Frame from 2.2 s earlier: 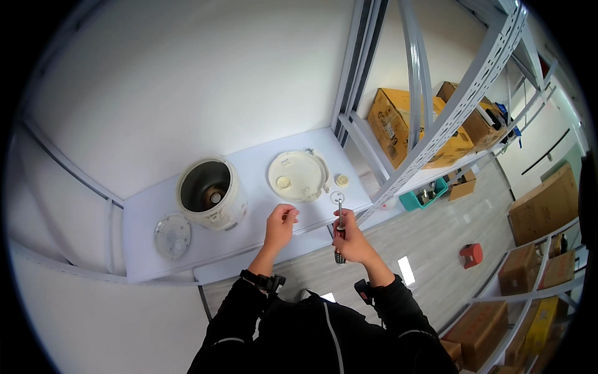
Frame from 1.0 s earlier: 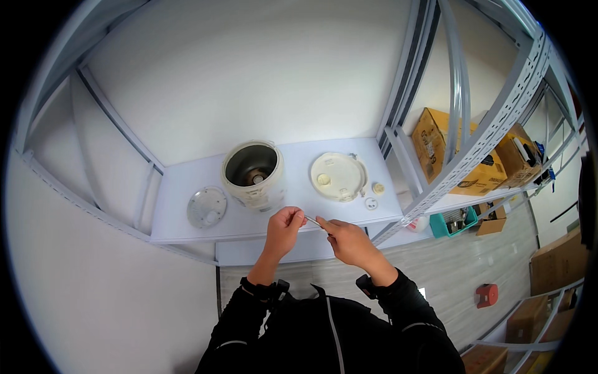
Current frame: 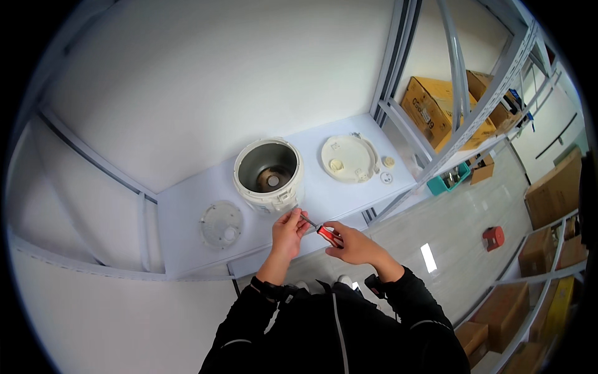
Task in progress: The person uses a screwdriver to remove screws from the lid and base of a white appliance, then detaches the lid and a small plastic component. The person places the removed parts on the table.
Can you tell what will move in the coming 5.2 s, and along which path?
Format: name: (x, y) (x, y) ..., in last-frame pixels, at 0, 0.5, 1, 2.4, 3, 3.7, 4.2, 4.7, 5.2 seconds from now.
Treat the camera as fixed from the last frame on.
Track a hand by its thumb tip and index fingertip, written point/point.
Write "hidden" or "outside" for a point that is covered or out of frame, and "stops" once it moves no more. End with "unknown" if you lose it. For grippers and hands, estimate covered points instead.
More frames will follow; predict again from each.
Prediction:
red and black screwdriver: (323, 232) (315, 232) (313, 231) stops
left hand: (297, 209)/(300, 210) (294, 203)/(297, 205) (296, 203)/(300, 203) (300, 215)/(305, 212) (302, 215)/(308, 214) (302, 217)/(307, 212) (303, 215)/(308, 212) (305, 217)/(310, 213) (307, 225)/(312, 216)
right hand: (327, 250)/(324, 225) (318, 243)/(318, 226) (311, 242)/(314, 227) (310, 251)/(319, 234) (318, 243)/(323, 231) (315, 242)/(320, 231) (320, 237)/(318, 234) (313, 244)/(319, 234) (308, 248)/(319, 230)

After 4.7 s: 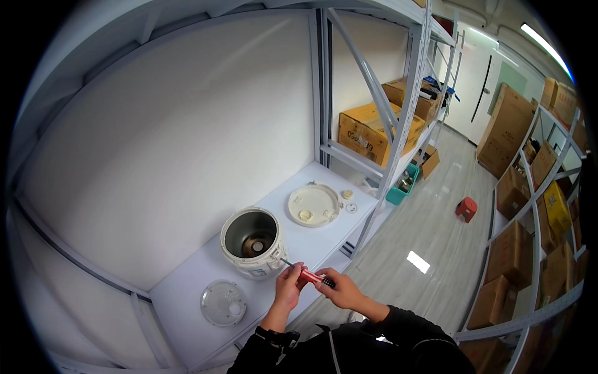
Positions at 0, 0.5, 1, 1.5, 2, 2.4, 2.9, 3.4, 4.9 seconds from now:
red and black screwdriver: (307, 275) (308, 277) (309, 280) (311, 277) (312, 277) (315, 276) (331, 253) (319, 251) (251, 288)
left hand: (298, 268)/(301, 263) (304, 274)/(304, 265) (305, 271)/(306, 268) (306, 273)/(307, 265) (306, 271)/(307, 266) (312, 272)/(312, 267) (331, 255)/(327, 247) (294, 285)/(291, 281) (220, 315)/(206, 306)
right hand: (316, 286)/(317, 276) (314, 290)/(317, 272) (319, 280)/(315, 279) (315, 291)/(318, 274) (317, 289)/(319, 274) (322, 295)/(319, 272) (343, 265)/(332, 252) (322, 261)/(317, 256) (254, 302)/(254, 300)

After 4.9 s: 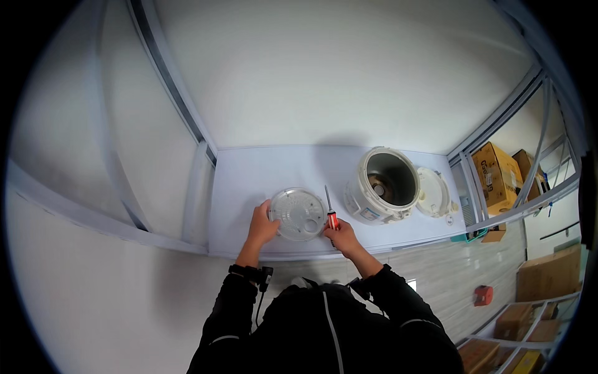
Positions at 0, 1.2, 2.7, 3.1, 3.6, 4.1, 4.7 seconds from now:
red and black screwdriver: (332, 217) (397, 181) (406, 163) (404, 162) (412, 162) (415, 200) (419, 174)
round metal inner lid: (298, 214) (350, 190) (386, 179) stops
left hand: (278, 220)/(269, 201) (322, 218)/(301, 179) (375, 202)/(349, 181) (353, 194)/(342, 183) (355, 197)/(346, 178) (345, 177)/(335, 164) (346, 193)/(342, 185)
right hand: (324, 232)/(325, 229) (387, 194)/(388, 188) (407, 174)/(403, 165) (406, 173)/(403, 164) (411, 173)/(409, 166) (414, 207)/(413, 195) (412, 187)/(411, 177)

